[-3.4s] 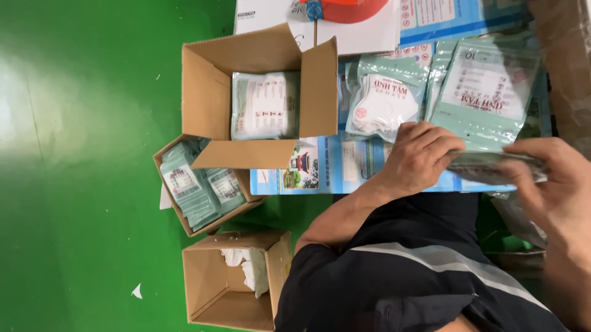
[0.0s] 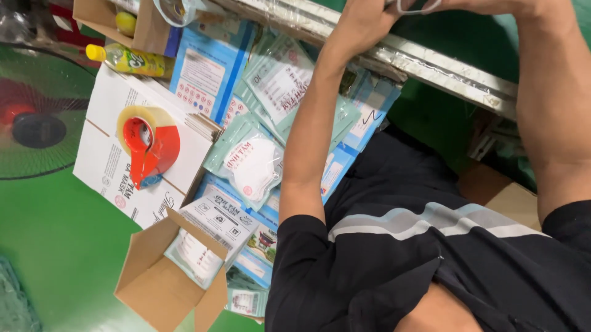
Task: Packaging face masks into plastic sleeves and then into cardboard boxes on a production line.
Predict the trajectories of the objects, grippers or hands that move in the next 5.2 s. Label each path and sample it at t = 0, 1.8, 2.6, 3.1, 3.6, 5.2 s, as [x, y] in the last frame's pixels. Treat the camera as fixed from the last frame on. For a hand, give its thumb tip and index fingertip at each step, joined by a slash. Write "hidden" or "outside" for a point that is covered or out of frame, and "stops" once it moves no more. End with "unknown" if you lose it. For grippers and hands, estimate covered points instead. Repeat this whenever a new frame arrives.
green plastic mask sleeve: [284, 83] hidden [319, 123] [325, 125] [355, 124] [395, 97]
bunch of white face masks: hidden [317, 142] [342, 137] [331, 134] [344, 130] hidden

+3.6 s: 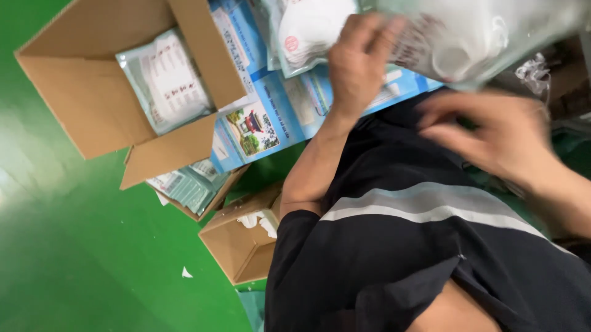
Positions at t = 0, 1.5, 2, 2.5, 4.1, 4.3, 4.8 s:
stack of filled mask packs: [305, 35] hidden hidden hidden [332, 9] [300, 10] [61, 122]
green plastic mask sleeve: [480, 37] [559, 42] outside outside hidden hidden hidden
left hand: [401, 25]/[397, 26] outside outside outside [327, 70]/[289, 35] [298, 57]/[274, 35] [5, 149]/outside

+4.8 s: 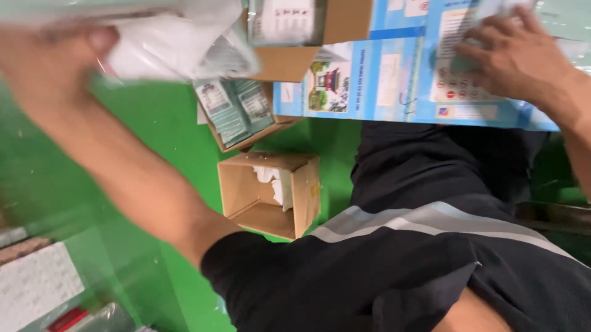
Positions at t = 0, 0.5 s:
stack of filled mask packs: [157, 39] [276, 24]
left hand: [102, 41]/[75, 13] [268, 16]/outside
right hand: [472, 82]/[458, 48] [495, 99]/[499, 42]

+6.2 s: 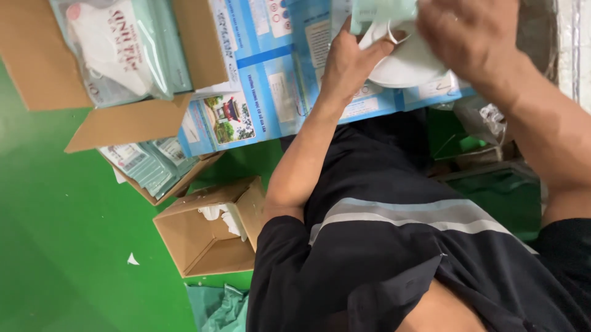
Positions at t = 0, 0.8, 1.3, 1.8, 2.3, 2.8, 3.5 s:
open cardboard packing box: [111, 60] [111, 60] [111, 60] [111, 60] [111, 60] [111, 60] [250, 92]
green plastic mask sleeve: [388, 13] outside [428, 54] [445, 125] [429, 123] [144, 165] [229, 83]
bunch of white face masks: [406, 57] outside [427, 51] [446, 132] [427, 130] [156, 154] [213, 86]
left hand: [396, 37]/[378, 25] [389, 40]/[397, 43] [420, 64]/[424, 54] [420, 117]/[426, 107] [377, 126]/[378, 118] [139, 201]/[106, 192] [226, 118]/[206, 77]
right hand: [421, 21]/[427, 12] [413, 37]/outside [482, 102]/[486, 75] [480, 107]/[466, 104] [442, 104]/[441, 97] [302, 70]/[301, 22] [324, 68]/[327, 69]

